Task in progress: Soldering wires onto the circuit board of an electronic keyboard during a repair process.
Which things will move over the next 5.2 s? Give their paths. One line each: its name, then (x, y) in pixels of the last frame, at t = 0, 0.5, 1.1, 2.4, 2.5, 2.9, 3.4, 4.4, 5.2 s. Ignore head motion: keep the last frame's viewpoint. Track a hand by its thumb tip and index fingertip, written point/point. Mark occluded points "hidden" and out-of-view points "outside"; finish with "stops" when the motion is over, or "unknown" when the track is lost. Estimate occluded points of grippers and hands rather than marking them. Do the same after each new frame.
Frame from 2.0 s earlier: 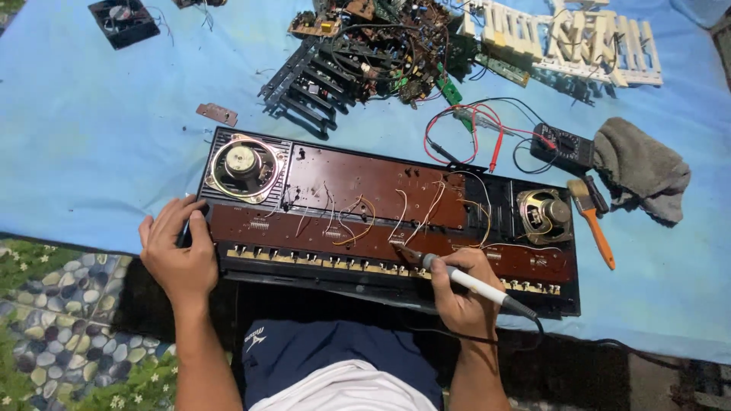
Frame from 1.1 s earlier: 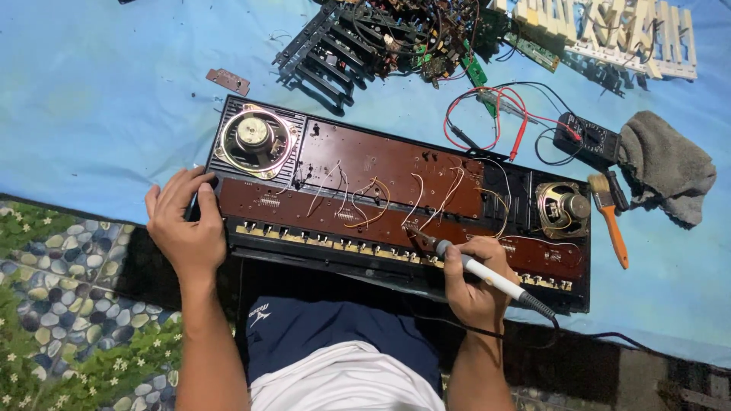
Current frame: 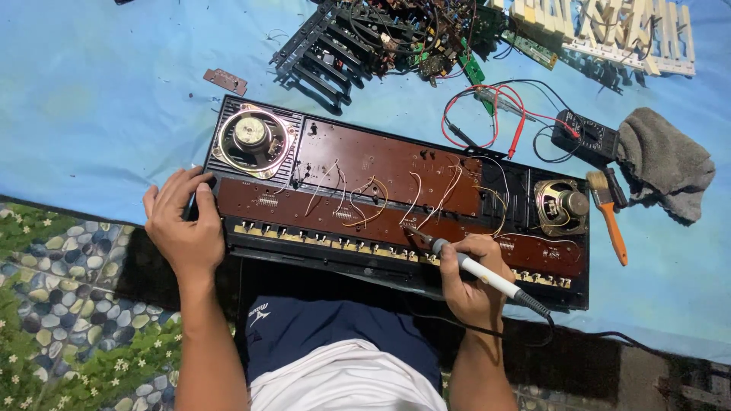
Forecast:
white-handled soldering iron: (474, 267) (475, 268) (475, 270) (475, 267) (476, 267) (476, 268) (473, 267) (475, 268) (482, 281)
right hand: (446, 243)/(455, 247) (446, 244)/(456, 248) (448, 245)/(457, 249) (446, 245)/(458, 248) (448, 244)/(459, 248) (447, 245)/(456, 247) (444, 248)/(457, 246) (445, 249)/(457, 247) (456, 260)/(469, 262)

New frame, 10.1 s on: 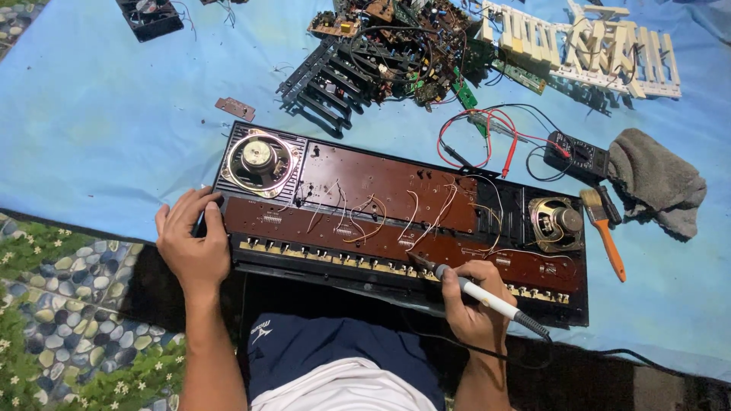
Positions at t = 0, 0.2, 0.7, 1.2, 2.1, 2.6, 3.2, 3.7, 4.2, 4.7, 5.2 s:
white-handled soldering iron: (475, 291) (474, 291) (474, 291) (474, 292) (486, 297) (490, 281) (502, 273) (567, 256) (678, 217) (523, 200) (512, 194)
right hand: (448, 272)/(457, 274) (446, 272)/(455, 275) (446, 272)/(456, 274) (447, 274)/(457, 275) (459, 273)/(470, 277) (467, 259)/(481, 258) (483, 251)/(496, 251) (552, 238)/(567, 230) (675, 252)/(679, 246) (502, 187)/(499, 197) (488, 184)/(489, 195)

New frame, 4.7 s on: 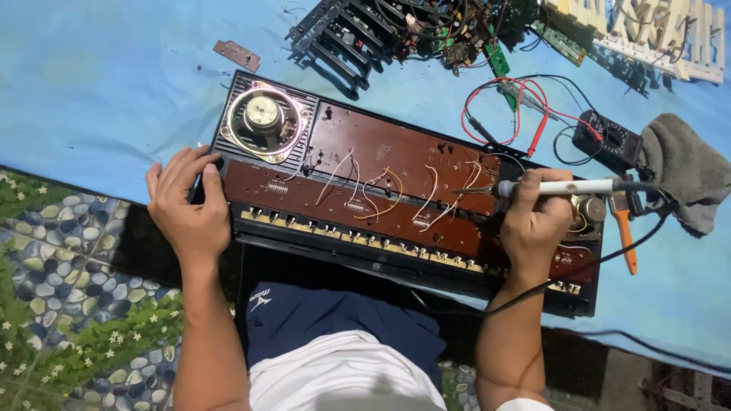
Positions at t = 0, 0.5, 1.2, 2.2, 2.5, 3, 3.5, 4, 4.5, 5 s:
white-handled soldering iron: (552, 188) (540, 180) (531, 180) (526, 182) (524, 177) (523, 173) (519, 166) (518, 162) (518, 155) (520, 153)
left hand: (215, 165)/(224, 158) (214, 165)/(223, 157) (209, 162)/(219, 155) (209, 154)/(217, 148) (207, 150)/(215, 143) (205, 146)/(213, 138) (203, 145)/(208, 136) (201, 139)/(205, 128) (198, 131)/(203, 120) (198, 127)/(202, 116)
right hand: (531, 172)/(524, 182) (515, 167)/(512, 179) (492, 172)/(507, 172) (487, 175)/(492, 181) (489, 171)/(493, 177) (490, 167)/(496, 173) (487, 163)/(493, 165) (491, 159)/(493, 163) (490, 151)/(493, 153) (493, 149)/(496, 149)

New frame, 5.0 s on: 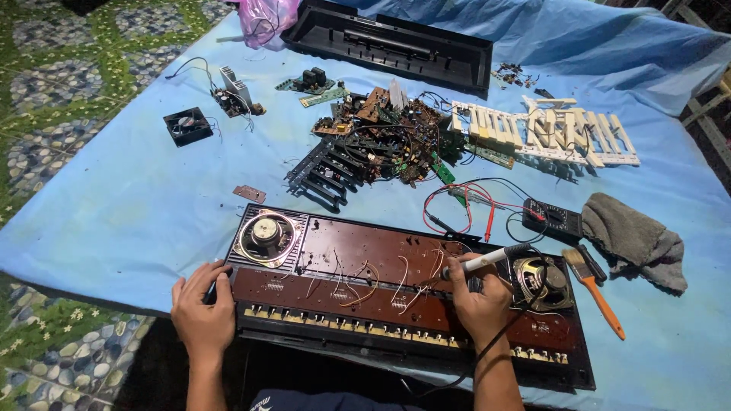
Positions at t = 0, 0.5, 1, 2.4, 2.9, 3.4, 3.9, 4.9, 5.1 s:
white-handled soldering iron: (475, 263) (476, 265) (477, 271) (511, 288) (524, 282) (524, 297) (516, 325) (495, 281) (495, 282)
left hand: (222, 278)/(227, 270) (222, 278)/(227, 272) (224, 284)/(229, 277) (235, 293)/(241, 287) (236, 295)/(244, 289) (236, 294)/(245, 287) (236, 297)/(242, 290) (238, 301)/(244, 294) (239, 303)/(245, 296)
right hand: (453, 263)/(456, 263) (452, 266)/(458, 264) (454, 270)/(459, 271) (479, 274)/(480, 281) (493, 269)/(495, 278) (494, 285)/(497, 289) (492, 309)/(492, 315) (473, 274)/(477, 274) (475, 275)/(478, 277)

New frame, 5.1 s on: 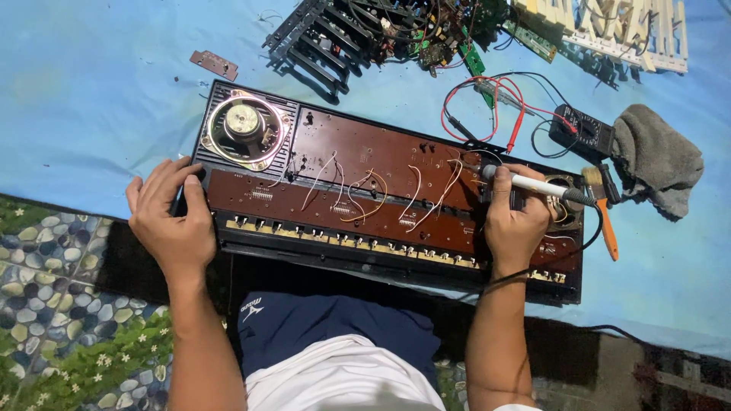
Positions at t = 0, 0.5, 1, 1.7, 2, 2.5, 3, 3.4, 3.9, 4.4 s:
left hand: (194, 180)/(200, 170) (193, 180)/(199, 169) (190, 177)/(196, 167) (190, 174)/(197, 164) (189, 175)/(195, 164) (192, 168)/(200, 161) (189, 165)/(199, 157) stops

